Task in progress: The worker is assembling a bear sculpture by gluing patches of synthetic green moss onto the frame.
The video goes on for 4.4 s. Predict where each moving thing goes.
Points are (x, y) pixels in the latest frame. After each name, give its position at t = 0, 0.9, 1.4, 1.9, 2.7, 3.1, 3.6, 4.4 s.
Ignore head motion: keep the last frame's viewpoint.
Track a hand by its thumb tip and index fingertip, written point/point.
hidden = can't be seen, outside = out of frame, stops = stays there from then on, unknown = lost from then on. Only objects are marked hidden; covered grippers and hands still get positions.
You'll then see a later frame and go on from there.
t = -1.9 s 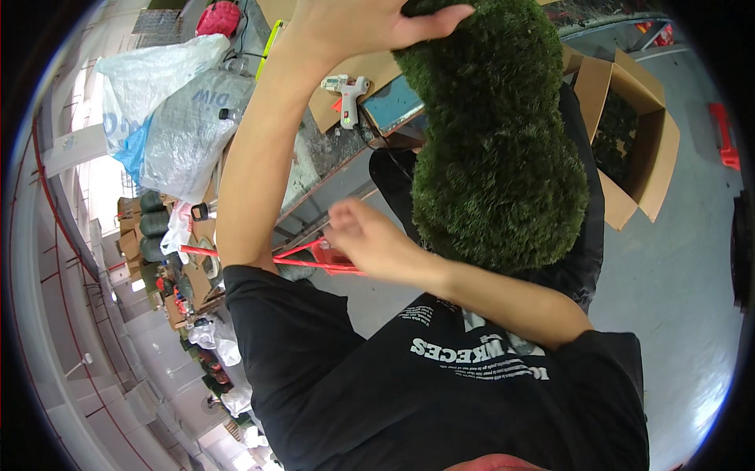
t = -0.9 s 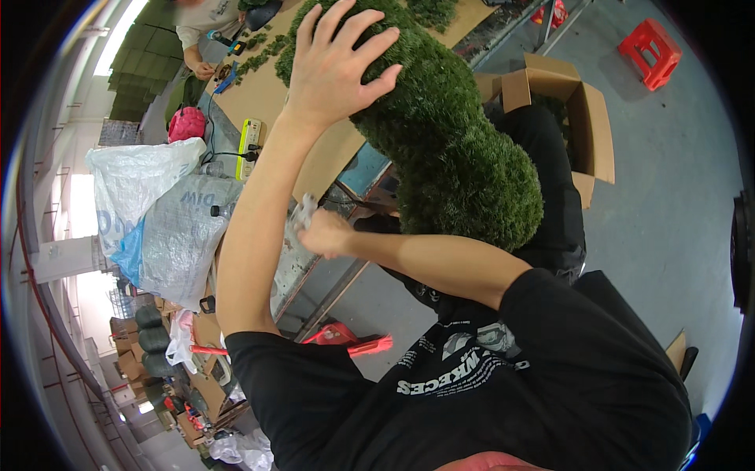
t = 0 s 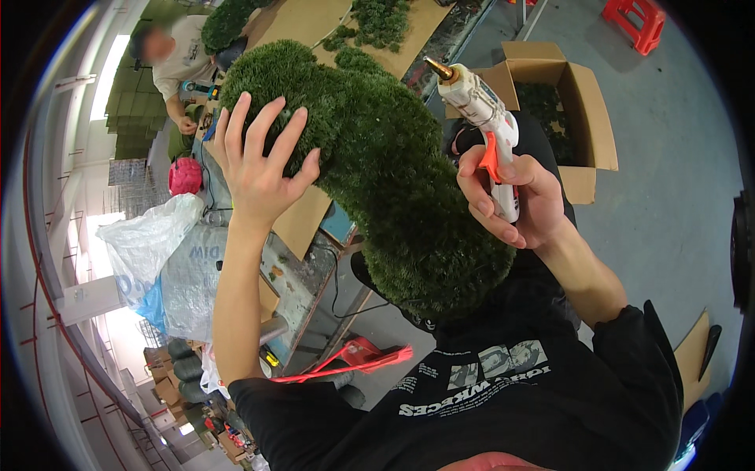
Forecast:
green moss bear sculpture: (377, 159) (368, 159) (361, 155) (357, 160) (357, 159) (357, 158) (359, 156) hidden
white hot glue gun: (486, 124) (385, 106) (380, 105) (375, 102) (375, 100) (377, 100) (381, 99) (374, 100)
left hand: (308, 145)/(304, 112) (315, 151)/(304, 121) (313, 157)/(302, 131) (300, 163)/(295, 136) unknown
right hand: (510, 165)/(461, 172) (407, 159)/(380, 141) (409, 152)/(377, 131) (400, 146)/(370, 121) (394, 139)/(380, 131) (391, 140)/(379, 126) (394, 144)/(380, 123) (388, 141)/(375, 125)

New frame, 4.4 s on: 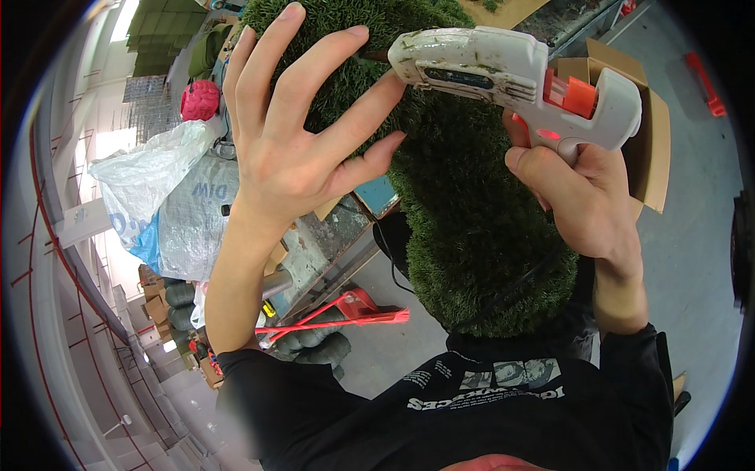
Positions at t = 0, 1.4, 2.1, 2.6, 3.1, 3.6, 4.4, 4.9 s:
green moss bear sculpture: hidden (455, 151) (439, 203) (441, 220) (468, 220) (479, 154) (474, 112) (466, 116)
white hot glue gun: (519, 87) (557, 88) (419, 371) (326, 237) (337, 214) stops
right hand: (511, 151)/(494, 115) (539, 171)/(528, 124) (441, 381)/(428, 364) (316, 241)/(324, 236) (326, 323)/(330, 290) (585, 100)/(573, 90) (465, 1)/outside outside

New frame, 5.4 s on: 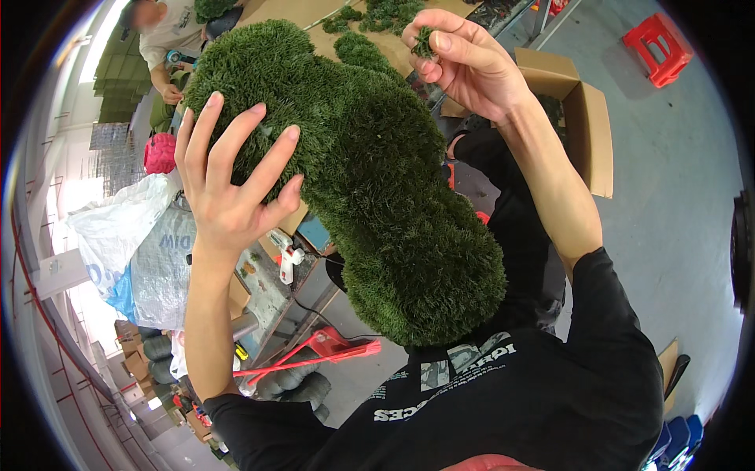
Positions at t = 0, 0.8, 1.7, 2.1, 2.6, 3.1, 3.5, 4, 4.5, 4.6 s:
green moss bear sculpture: (375, 165) (359, 186) (353, 186) (356, 187) (352, 187) (352, 187) (354, 188) (356, 186) (347, 189) (346, 190)
small green moss tuft: (423, 44) (279, 135) (275, 118) (251, 146) (289, 101) (291, 94) (284, 104) (287, 113) (266, 124) (262, 124)
left hand: (288, 171)/(292, 136) (296, 168)/(291, 140) (289, 170)/(296, 133) (284, 171)/(281, 143) (294, 172)/(291, 141) (298, 169)/(276, 129) (296, 166)/(267, 125) (296, 167)/(264, 139) (296, 169)/(259, 142) (295, 167)/(259, 142)
right hand: (445, 37)/(416, 21) (290, 137)/(272, 121) (288, 112)/(280, 99) (258, 124)/(243, 112) (291, 84)/(278, 78) (293, 75)/(281, 71) (288, 91)/(280, 80) (292, 107)/(284, 95) (275, 114)/(267, 107) (272, 112)/(268, 107)

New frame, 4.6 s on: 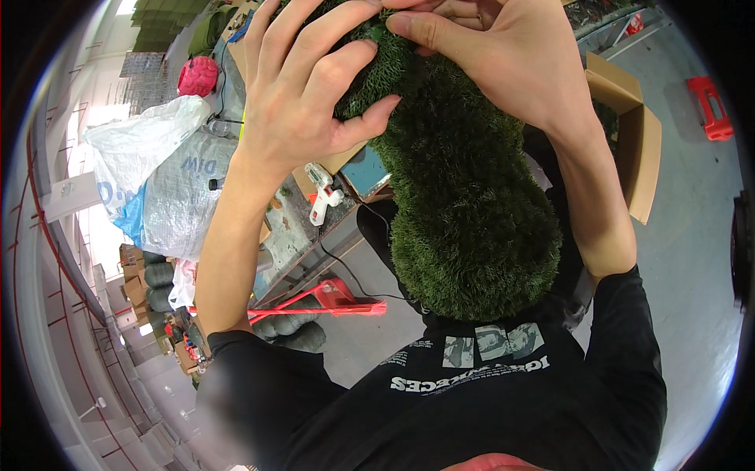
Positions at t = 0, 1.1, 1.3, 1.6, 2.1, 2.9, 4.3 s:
green moss bear sculpture: (452, 127) (441, 125) (435, 126) (429, 127) (422, 127) (424, 121) (407, 126)
left hand: (390, 88)/(368, 41) (374, 73)/(363, 39) (378, 69)/(368, 35) (385, 78)/(377, 36) (387, 71)/(373, 38) (384, 60)/(371, 34) (352, 21)/outside
right hand: (398, 13)/(394, 7) (397, 10)/(400, 7) (399, 8)/(404, 5) (400, 7)/(409, 2) (402, 9)/(414, 3) (400, 5)/outside (398, 10)/outside

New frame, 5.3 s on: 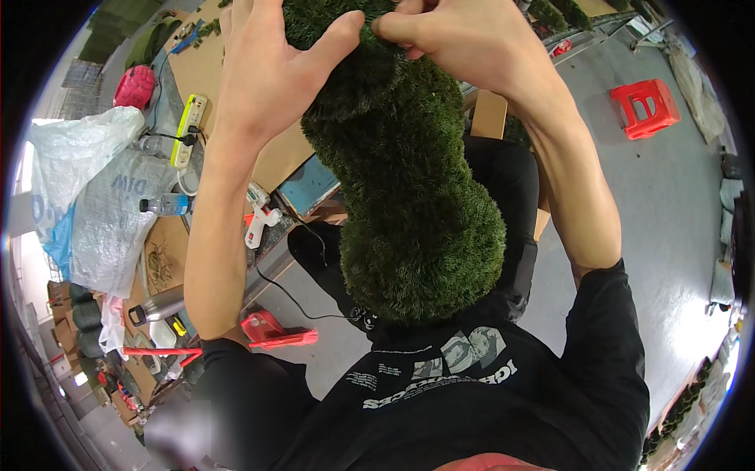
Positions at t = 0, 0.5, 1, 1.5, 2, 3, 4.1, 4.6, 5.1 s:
green moss bear sculpture: (395, 127) (426, 128) (438, 124) (425, 125) (422, 124) (424, 124) (422, 122) (420, 127) (425, 134)
left hand: (339, 21)/outside (374, 21)/outside (354, 20)/outside (335, 19)/outside (348, 16)/outside (352, 16)/outside (338, 25)/outside (350, 22)/outside (363, 17)/outside
right hand: (390, 20)/(412, 6) (424, 26)/(419, 9) (406, 19)/(421, 18) (388, 26)/(412, 20) (379, 24)/(409, 16) (379, 14)/(408, 12) (387, 20)/(423, 12) (393, 14)/(411, 14) (434, 16)/(449, 15)

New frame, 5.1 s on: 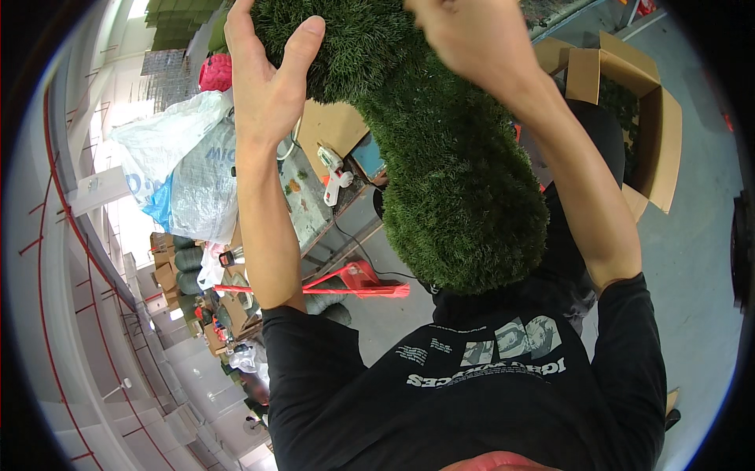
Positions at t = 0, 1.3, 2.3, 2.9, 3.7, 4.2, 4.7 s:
left hand: (317, 17)/outside (284, 23)/outside (276, 21)/outside (267, 26)/outside (267, 28)/outside (264, 33)/(223, 3) (265, 27)/(227, 0)
right hand: outside (438, 68)/(453, 56) (475, 39)/(481, 40) (509, 54)/(516, 51) (466, 44)/(472, 36) (550, 66)/(556, 70) (469, 43)/(475, 38)

